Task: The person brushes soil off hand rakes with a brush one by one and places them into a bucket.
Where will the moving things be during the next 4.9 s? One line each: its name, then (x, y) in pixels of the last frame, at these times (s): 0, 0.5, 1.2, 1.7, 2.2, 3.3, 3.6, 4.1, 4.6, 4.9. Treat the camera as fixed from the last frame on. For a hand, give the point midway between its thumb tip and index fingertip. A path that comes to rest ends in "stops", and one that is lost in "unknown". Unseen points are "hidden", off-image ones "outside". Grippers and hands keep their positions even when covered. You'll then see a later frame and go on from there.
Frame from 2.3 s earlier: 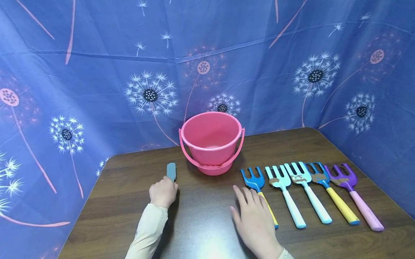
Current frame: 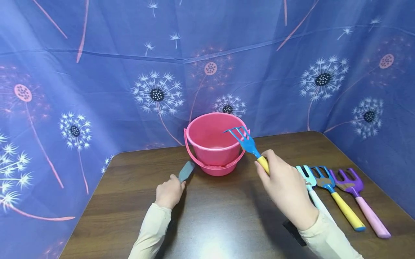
gray-blue scrub brush: (184, 174) (183, 174) (179, 165) (189, 149) (208, 143) (216, 147) (216, 147) (205, 141) (211, 143) (212, 143)
blue hand rake with yellow handle: (258, 156) (247, 162) (246, 163) (247, 159) (247, 154) (241, 156) stops
left hand: (182, 184) (183, 187) (178, 178) (190, 162) (206, 158) (214, 156) (212, 157) (206, 152) (211, 153) (212, 153)
right hand: (266, 163) (255, 170) (253, 170) (252, 168) (250, 160) (245, 164) stops

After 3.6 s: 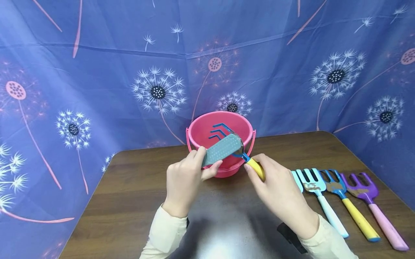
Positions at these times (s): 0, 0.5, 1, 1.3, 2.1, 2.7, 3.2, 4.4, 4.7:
gray-blue scrub brush: (219, 152) (208, 145) (215, 148) (215, 148) (225, 152) (222, 150) (230, 157) (218, 151) (216, 149)
blue hand rake with yellow handle: (248, 159) (246, 161) (249, 159) (246, 161) (251, 157) (247, 160) (257, 154) (252, 159) (248, 162)
left hand: (215, 161) (208, 156) (214, 158) (215, 158) (223, 162) (219, 160) (226, 167) (219, 161) (214, 160)
right hand: (253, 168) (250, 169) (253, 166) (251, 168) (255, 163) (251, 166) (259, 161) (257, 166) (254, 169)

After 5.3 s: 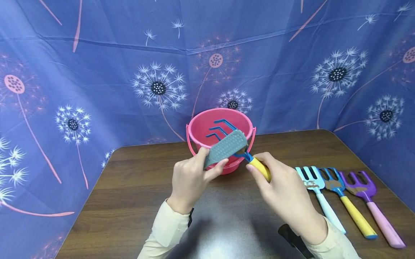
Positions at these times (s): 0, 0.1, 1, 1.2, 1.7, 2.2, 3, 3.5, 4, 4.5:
gray-blue scrub brush: (223, 149) (223, 150) (229, 153) (230, 154) (231, 153) (226, 152) (237, 162) (224, 151) (230, 157) (222, 151)
blue hand rake with yellow handle: (250, 159) (251, 158) (254, 156) (256, 156) (253, 157) (256, 154) (263, 151) (258, 155) (261, 153) (257, 155)
left hand: (222, 160) (222, 160) (226, 166) (226, 166) (228, 165) (226, 162) (231, 172) (222, 162) (223, 169) (220, 160)
right hand: (255, 166) (255, 165) (258, 162) (259, 160) (256, 162) (259, 159) (266, 157) (262, 160) (267, 159) (260, 160)

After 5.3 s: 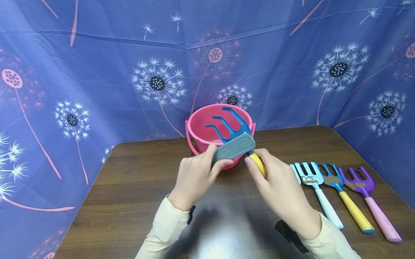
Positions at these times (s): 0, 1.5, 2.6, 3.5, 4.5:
gray-blue scrub brush: (231, 150) (208, 139) (219, 143) (201, 136) (219, 142)
blue hand rake with yellow handle: (251, 154) (247, 157) (241, 161) (250, 152) (245, 152)
left hand: (228, 161) (209, 152) (218, 157) (201, 151) (218, 160)
right hand: (252, 159) (249, 162) (244, 167) (254, 157) (249, 157)

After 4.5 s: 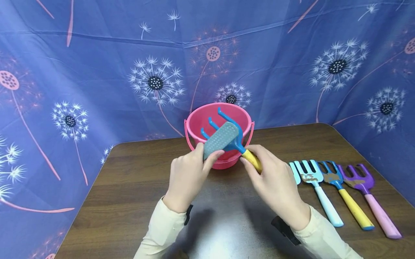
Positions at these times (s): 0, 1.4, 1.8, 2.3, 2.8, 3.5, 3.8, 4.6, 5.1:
gray-blue scrub brush: (218, 141) (227, 147) (220, 142) (199, 133) (187, 128) (184, 126) (183, 125) (232, 151) (226, 147)
blue hand rake with yellow handle: (244, 151) (245, 152) (242, 153) (241, 155) (240, 160) (244, 155) (246, 152) (250, 153) (241, 154)
left hand: (216, 159) (221, 166) (217, 160) (196, 153) (184, 149) (181, 148) (180, 148) (225, 169) (222, 166)
right hand: (248, 156) (247, 157) (246, 158) (243, 161) (243, 165) (248, 161) (251, 155) (250, 156) (246, 158)

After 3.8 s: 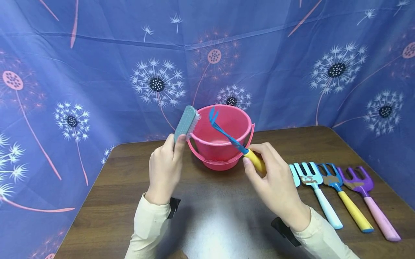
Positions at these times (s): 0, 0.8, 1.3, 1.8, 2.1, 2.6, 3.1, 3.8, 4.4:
gray-blue scrub brush: (184, 126) (233, 151) (227, 147) (217, 144) (215, 142) (202, 136) (194, 134) (222, 146) (201, 135)
blue hand rake with yellow handle: (246, 153) (250, 154) (241, 155) (239, 155) (239, 155) (237, 157) (238, 156) (241, 153) (234, 158)
left hand: (181, 148) (226, 169) (222, 166) (213, 163) (213, 159) (201, 155) (194, 152) (219, 164) (199, 150)
right hand: (251, 156) (250, 157) (246, 159) (244, 161) (244, 161) (241, 164) (242, 162) (247, 158) (240, 164)

